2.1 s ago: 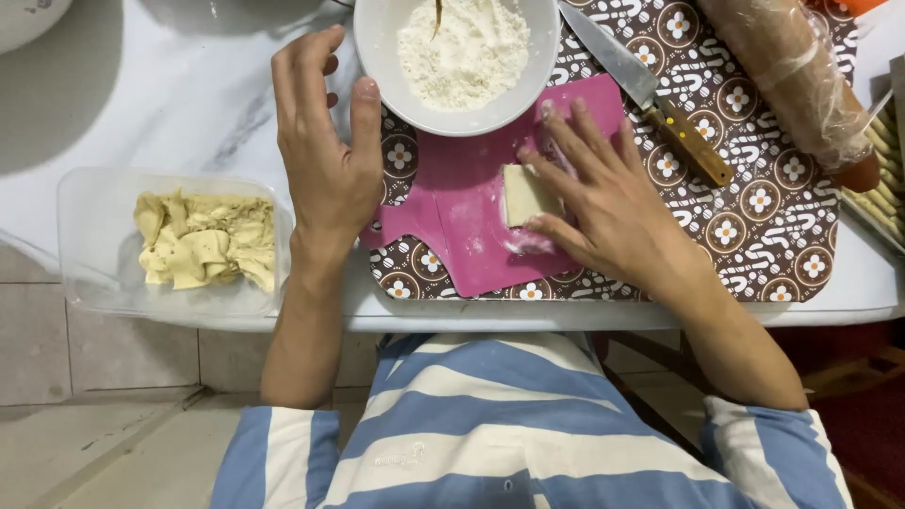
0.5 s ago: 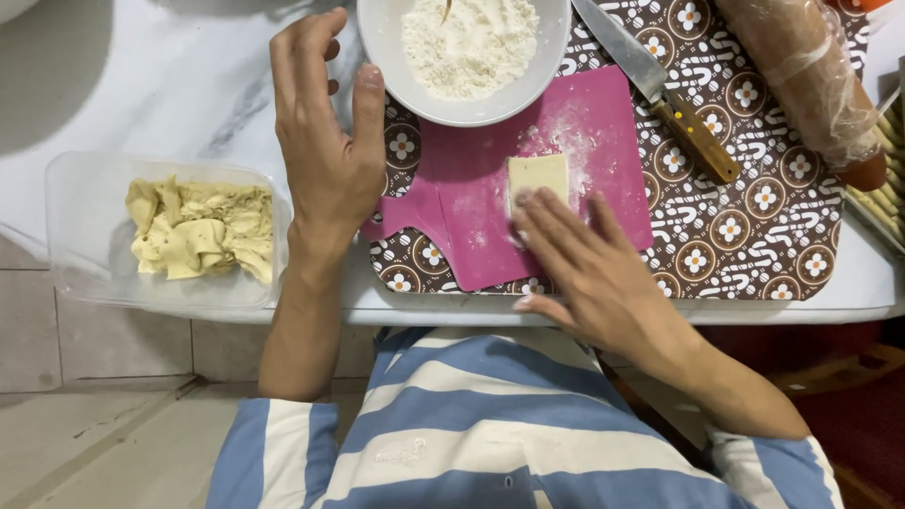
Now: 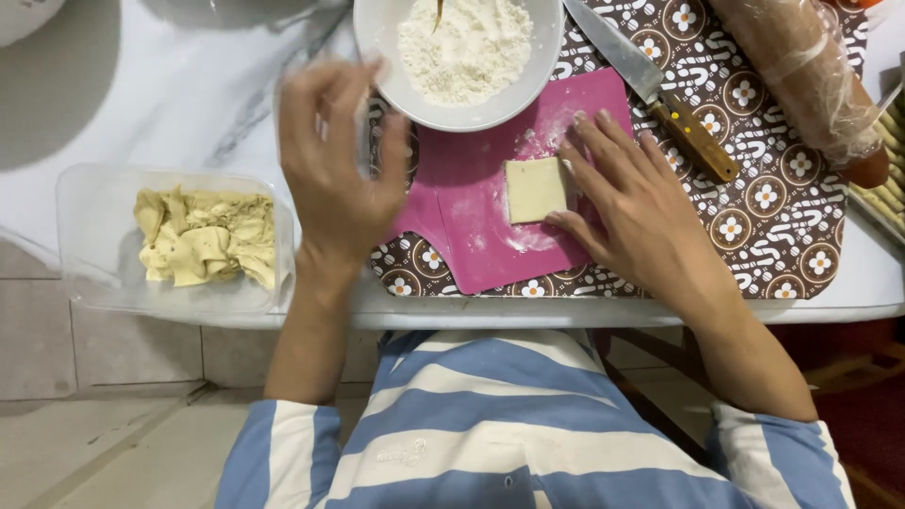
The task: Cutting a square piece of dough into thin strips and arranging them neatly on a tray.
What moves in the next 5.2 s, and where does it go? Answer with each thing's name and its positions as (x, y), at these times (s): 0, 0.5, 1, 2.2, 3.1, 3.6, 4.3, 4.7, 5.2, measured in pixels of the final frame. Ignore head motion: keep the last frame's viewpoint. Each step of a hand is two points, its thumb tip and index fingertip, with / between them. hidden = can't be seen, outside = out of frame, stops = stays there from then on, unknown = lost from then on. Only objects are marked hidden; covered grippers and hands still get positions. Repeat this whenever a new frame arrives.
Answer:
left hand: (399, 105)/(377, 63) (538, 215)/(510, 153) (526, 192)/(524, 157) (535, 233)/(541, 210) (514, 208)/(508, 197) (439, 176)/(449, 175) stops
right hand: (550, 217)/(559, 140) (545, 201)/(557, 150) (547, 191)/(558, 167) (574, 237)/(551, 200) (463, 44)/(473, 57) (556, 154)/(574, 148) (566, 173)/(585, 161) (595, 163)/(606, 156) (560, 144)/(583, 142)

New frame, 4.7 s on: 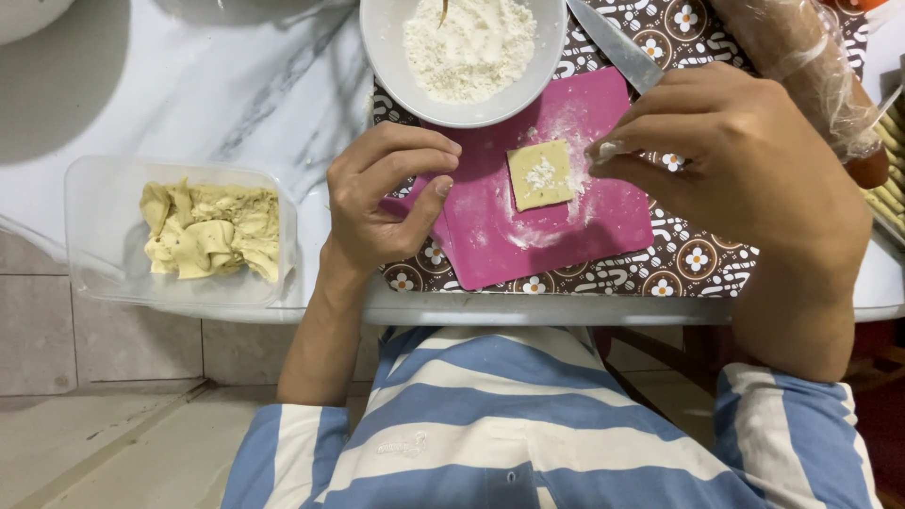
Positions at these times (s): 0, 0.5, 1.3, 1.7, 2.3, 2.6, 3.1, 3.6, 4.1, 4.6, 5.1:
right hand: (599, 161)/(609, 155) (564, 142)/(586, 141) (588, 128)/(611, 127) (553, 165)/(578, 158) (507, 269)/(519, 176) (493, 255)/(527, 145) (477, 236)/(521, 131) (494, 234)/(535, 128) (517, 237)/(548, 144) (519, 276)/(544, 177) (512, 310)/(521, 210)

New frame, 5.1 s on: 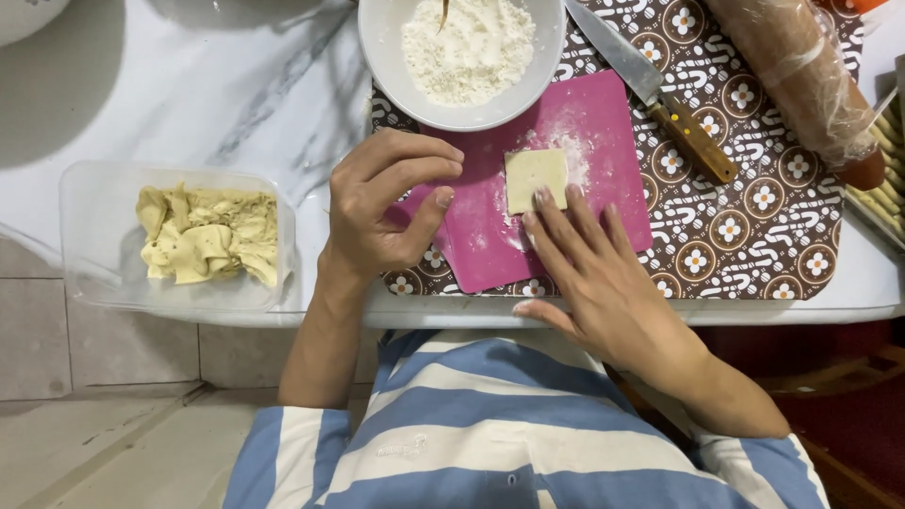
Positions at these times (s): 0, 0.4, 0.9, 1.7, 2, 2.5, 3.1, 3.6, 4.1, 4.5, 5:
left hand: (451, 180)/(457, 174) (449, 182)/(456, 173) (450, 180)/(458, 172) (447, 181)/(455, 173) (446, 179)/(456, 173) (447, 182)/(455, 173) (447, 183)/(454, 175) (448, 183)/(456, 175) (500, 213)/(505, 205) (517, 223)/(531, 199) (522, 205)/(517, 207)
right hand: (513, 314)/(521, 213) (507, 254)/(520, 158) (501, 281)/(502, 181) (521, 218)/(536, 140) (492, 281)/(479, 196) (453, 249)/(496, 152) (500, 308)/(518, 215) (565, 275)/(603, 175) (517, 267)/(571, 171) (552, 229)/(592, 132) (528, 263)/(556, 165)

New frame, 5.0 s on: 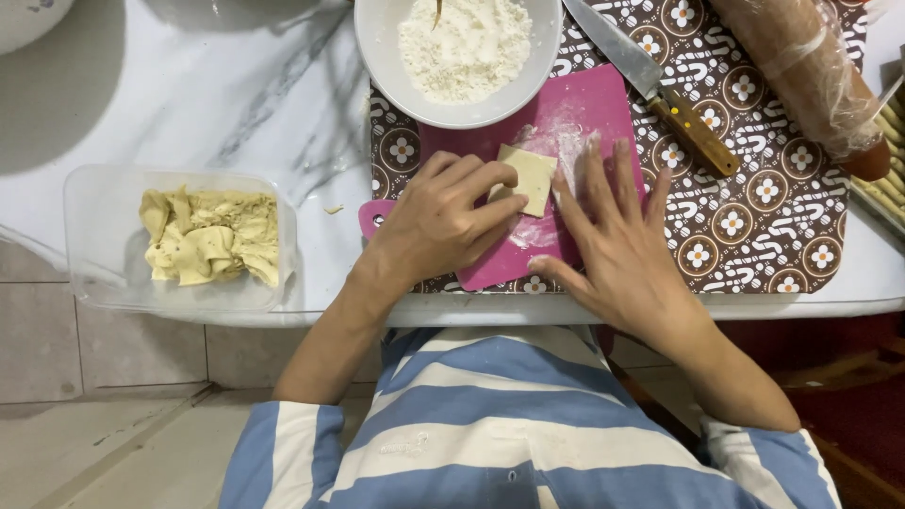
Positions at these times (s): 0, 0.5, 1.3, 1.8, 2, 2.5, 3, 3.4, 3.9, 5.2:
square piece of dough: (523, 180) (528, 175) (528, 175) (529, 175) (527, 174) (526, 175) (520, 186) (520, 204) (531, 183) (534, 185)
left hand: (519, 201)/(514, 203) (525, 201)/(517, 171) (521, 198)/(520, 171) (522, 201)/(522, 168) (520, 197)/(520, 164) (527, 209)/(526, 138) (519, 213)/(529, 135) (515, 198)/(533, 146) (519, 193)/(527, 180) (503, 197)/(502, 183)
right hand: (528, 260)/(554, 160) (523, 254)/(560, 153) (515, 286)/(556, 187) (533, 209)/(574, 111) (520, 260)/(553, 153) (541, 237)/(556, 140) (530, 217)/(542, 139) (533, 208)/(545, 183) (542, 183)/(547, 176) (516, 262)/(520, 174)

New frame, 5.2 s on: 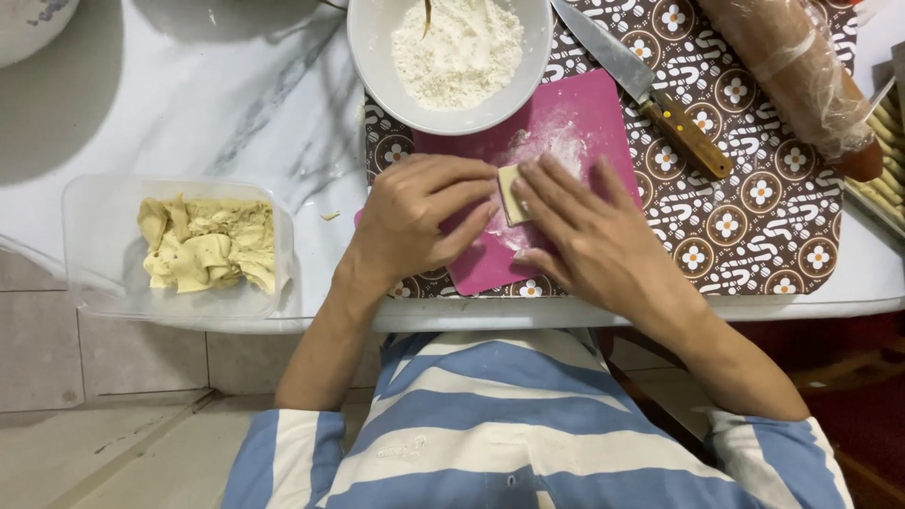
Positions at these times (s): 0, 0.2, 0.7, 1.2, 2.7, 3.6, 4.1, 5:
square piece of dough: (529, 191) (529, 190) (529, 195) (533, 195) (513, 207) (497, 241) (524, 209) (539, 174)
left hand: (498, 203)/(497, 189) (495, 201)/(494, 185) (480, 181)/(480, 155) (519, 245)/(533, 226) (464, 171)/(474, 156) (471, 174)/(478, 158) (471, 175)/(476, 156) (507, 215)/(519, 178)
right hand: (512, 267)/(515, 179) (541, 265)/(529, 208) (533, 224)/(514, 170) (582, 176)/(536, 127) (496, 318)/(484, 232) (521, 275)/(541, 178) (529, 258)/(490, 231) (547, 256)/(550, 175)

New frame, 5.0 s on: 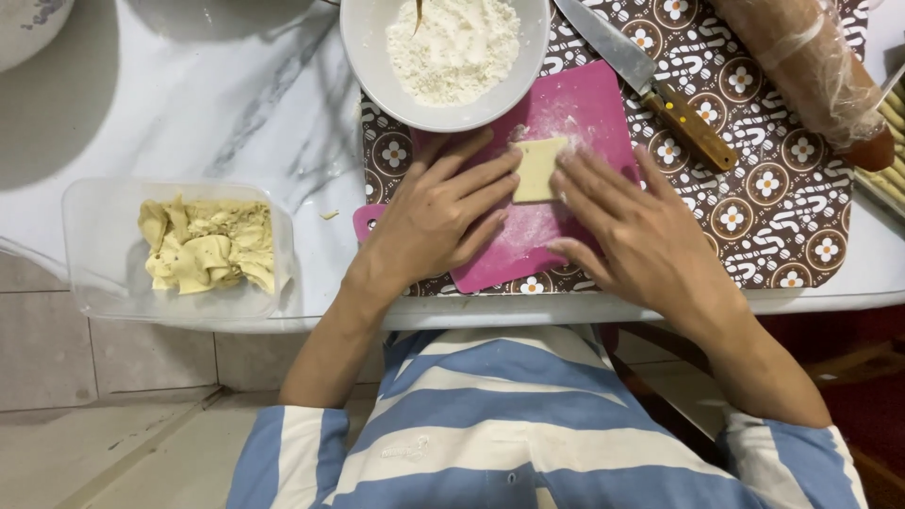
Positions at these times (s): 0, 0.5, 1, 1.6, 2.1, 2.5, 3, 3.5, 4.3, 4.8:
square piece of dough: (539, 170) (540, 167) (540, 167) (539, 170) (527, 196) (529, 193) (529, 192) (529, 192) (520, 176) (543, 198)
knife with wooden handle: (649, 85) (649, 85) (649, 85) (649, 85) (649, 85) (649, 85) (649, 85) (649, 85) (669, 122) (617, 177)
left hand: (506, 212)/(519, 174) (495, 191)/(499, 179) (491, 182)/(496, 165) (502, 207)/(516, 179) (522, 241)/(515, 161) (527, 236)/(511, 150) (529, 240)/(516, 158) (537, 244)/(509, 169) (527, 212)/(519, 179) (538, 217)/(538, 219)
right hand: (547, 253)/(550, 171) (514, 284)/(513, 193) (496, 274)/(506, 180) (540, 214)/(543, 138) (568, 249)/(562, 169) (561, 264)/(571, 154) (538, 243)/(536, 149) (587, 203)/(596, 109) (663, 154)/(671, 128) (653, 209)/(626, 165)

